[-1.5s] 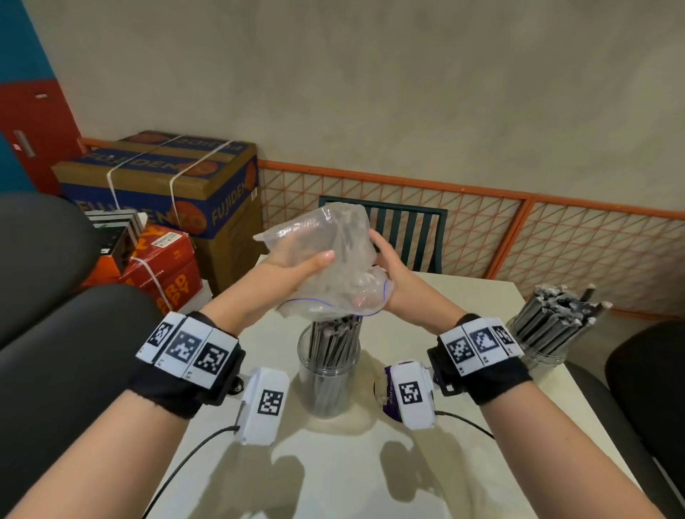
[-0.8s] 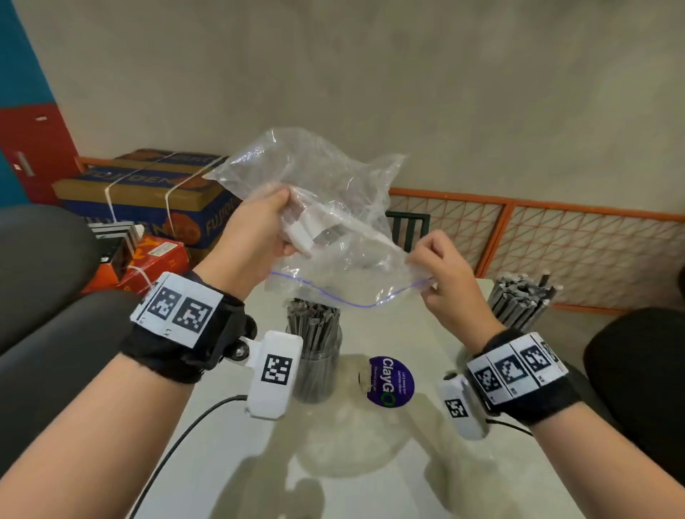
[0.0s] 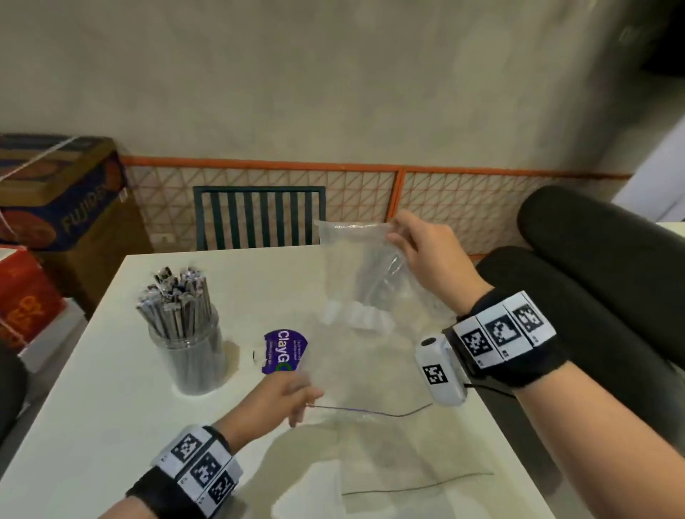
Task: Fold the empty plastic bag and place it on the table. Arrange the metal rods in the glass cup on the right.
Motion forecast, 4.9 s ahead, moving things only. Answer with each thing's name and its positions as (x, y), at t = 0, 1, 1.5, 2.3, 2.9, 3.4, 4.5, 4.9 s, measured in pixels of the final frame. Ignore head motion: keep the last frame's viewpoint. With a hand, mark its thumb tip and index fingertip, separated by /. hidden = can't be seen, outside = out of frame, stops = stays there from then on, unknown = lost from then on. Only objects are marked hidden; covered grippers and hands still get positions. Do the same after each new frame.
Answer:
clear zip plastic bag: (369, 321) (391, 355) (376, 363) (366, 410) (376, 431) stops
bundle of wrapped metal rods: (383, 280) (383, 280) (383, 280) (383, 280) (383, 280) (383, 280) (386, 263) (385, 271)
left hand: (323, 390)/(314, 403) (387, 335)/(377, 344) (344, 359)/(352, 370) (375, 487)/(389, 392) (393, 387)/(388, 364) (394, 272)/(352, 243) (398, 255)/(376, 225) (415, 264)/(361, 235)
right hand: (387, 232)/(388, 230) (487, 335)/(476, 349) (483, 368)/(496, 410) (426, 460)/(397, 373) (412, 368)/(404, 347) (390, 278)/(409, 249) (393, 257)/(389, 236) (403, 281)/(387, 245)

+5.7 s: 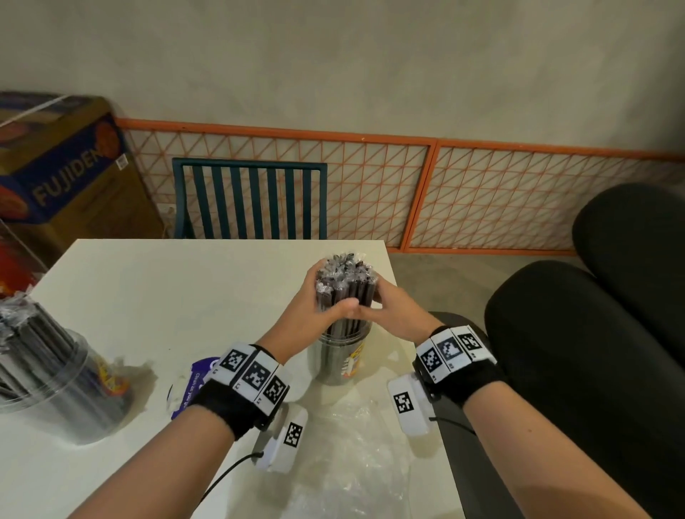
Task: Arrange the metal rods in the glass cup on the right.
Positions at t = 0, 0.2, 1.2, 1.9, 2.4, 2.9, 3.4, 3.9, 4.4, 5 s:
bundle of wrapped metal rods: (344, 305) (345, 289) (340, 306) (345, 299) (347, 302) (344, 309) (345, 309) (345, 299) (348, 299) (350, 307)
clear cup with yellow label: (338, 356) (339, 354) (337, 356) (342, 353) (344, 356) (341, 362) (340, 358) (342, 357) (344, 356) (351, 363)
left hand: (357, 303)/(332, 258) (357, 287)/(329, 241) (349, 316)/(306, 256) (353, 297)/(318, 231) (362, 311)/(327, 247) (358, 327)/(315, 264) (345, 322)/(313, 262) (383, 309)/(304, 275) (352, 296)/(339, 264) (352, 293)/(308, 267)
right hand: (343, 311)/(350, 275) (346, 291)/(354, 255) (353, 341)/(359, 274) (353, 309)/(340, 267) (346, 317)/(346, 283) (349, 338)/(353, 284) (369, 346)/(373, 278) (349, 329)/(338, 276) (357, 312)/(349, 260) (345, 332)/(345, 284)

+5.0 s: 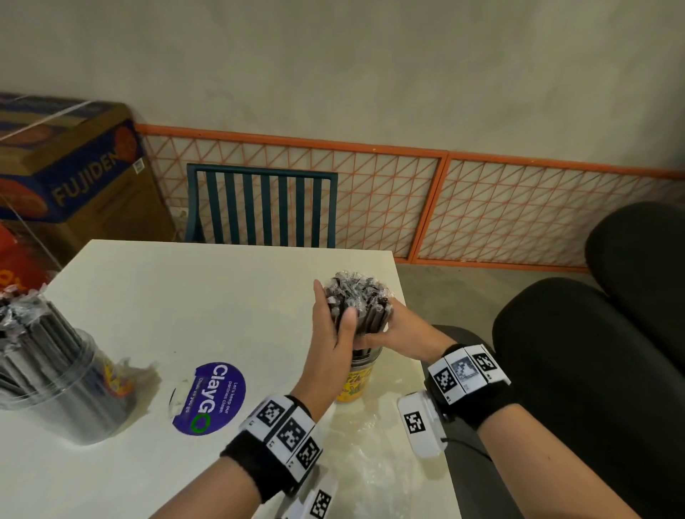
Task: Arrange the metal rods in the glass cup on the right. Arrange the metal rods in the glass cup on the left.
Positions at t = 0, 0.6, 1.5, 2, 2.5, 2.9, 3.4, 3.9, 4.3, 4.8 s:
bundle of wrapped metal rods: (45, 358) (45, 358) (45, 358) (45, 358) (45, 358) (42, 360) (45, 339) (55, 353) (63, 358) (49, 359)
left hand: (359, 304)/(316, 276) (357, 331)/(345, 282) (362, 351)/(327, 282) (293, 388)/(288, 356) (17, 458)/(8, 466) outside outside/(21, 291) (19, 355)/(31, 309) (3, 380)/(41, 325) (5, 375)/(16, 310)
right hand: (350, 343)/(351, 294) (362, 351)/(358, 292) (371, 362)/(376, 284) (382, 408)/(390, 374) (107, 381)/(147, 322) outside/(73, 303) (8, 354)/(33, 305) outside/(30, 323) (23, 399)/(65, 325) outside/(55, 306)

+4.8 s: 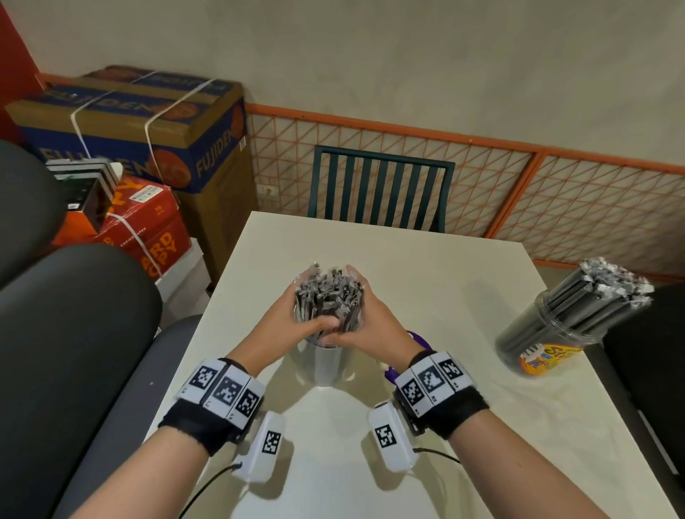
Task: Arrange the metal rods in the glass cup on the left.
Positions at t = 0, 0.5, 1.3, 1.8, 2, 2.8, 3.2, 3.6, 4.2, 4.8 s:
bundle of wrapped metal rods: (326, 310) (333, 312) (331, 318) (327, 317) (328, 317) (328, 322) (326, 322) (331, 313) (330, 323) (328, 324)
left hand: (340, 318)/(319, 267) (351, 320)/(338, 264) (347, 329)/(339, 287) (339, 334)/(318, 273) (361, 339)/(325, 276) (352, 336)/(334, 281) (341, 331)/(304, 280) (353, 308)/(322, 273) (349, 327)/(334, 287) (334, 342)/(331, 294)
right hand: (317, 339)/(342, 267) (328, 316)/(329, 288) (326, 339)/(334, 290) (335, 344)/(334, 289) (328, 335)/(325, 287) (331, 343)/(339, 294) (333, 351)/(340, 282) (329, 327)/(328, 281) (332, 328)/(334, 290) (343, 352)/(339, 291)

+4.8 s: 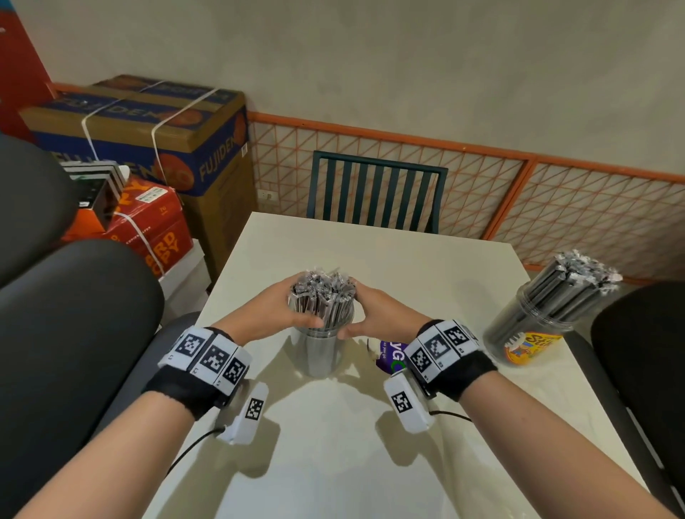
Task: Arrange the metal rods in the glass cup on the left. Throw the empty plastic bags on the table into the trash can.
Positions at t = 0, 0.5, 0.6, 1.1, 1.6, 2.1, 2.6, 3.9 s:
clear zip plastic bag: hidden hidden hidden (527, 484) (527, 484) (527, 484) (547, 481) (582, 443)
clear zip plastic bag: hidden hidden hidden hidden hidden (535, 502) (545, 503) (583, 464)
left hand: (326, 323)/(324, 281) (330, 322)/(315, 269) (327, 322)/(312, 267) (308, 354)/(278, 317) (443, 454)/(415, 425) (480, 454)/(441, 448) (500, 494)/(501, 477) (563, 479)/(559, 435)
right hand: (335, 334)/(331, 279) (334, 332)/(335, 273) (337, 332)/(336, 272) (388, 317)/(388, 281) (571, 440)/(555, 422) (622, 489)/(638, 469) (612, 497)/(598, 473) (652, 440)/(609, 422)

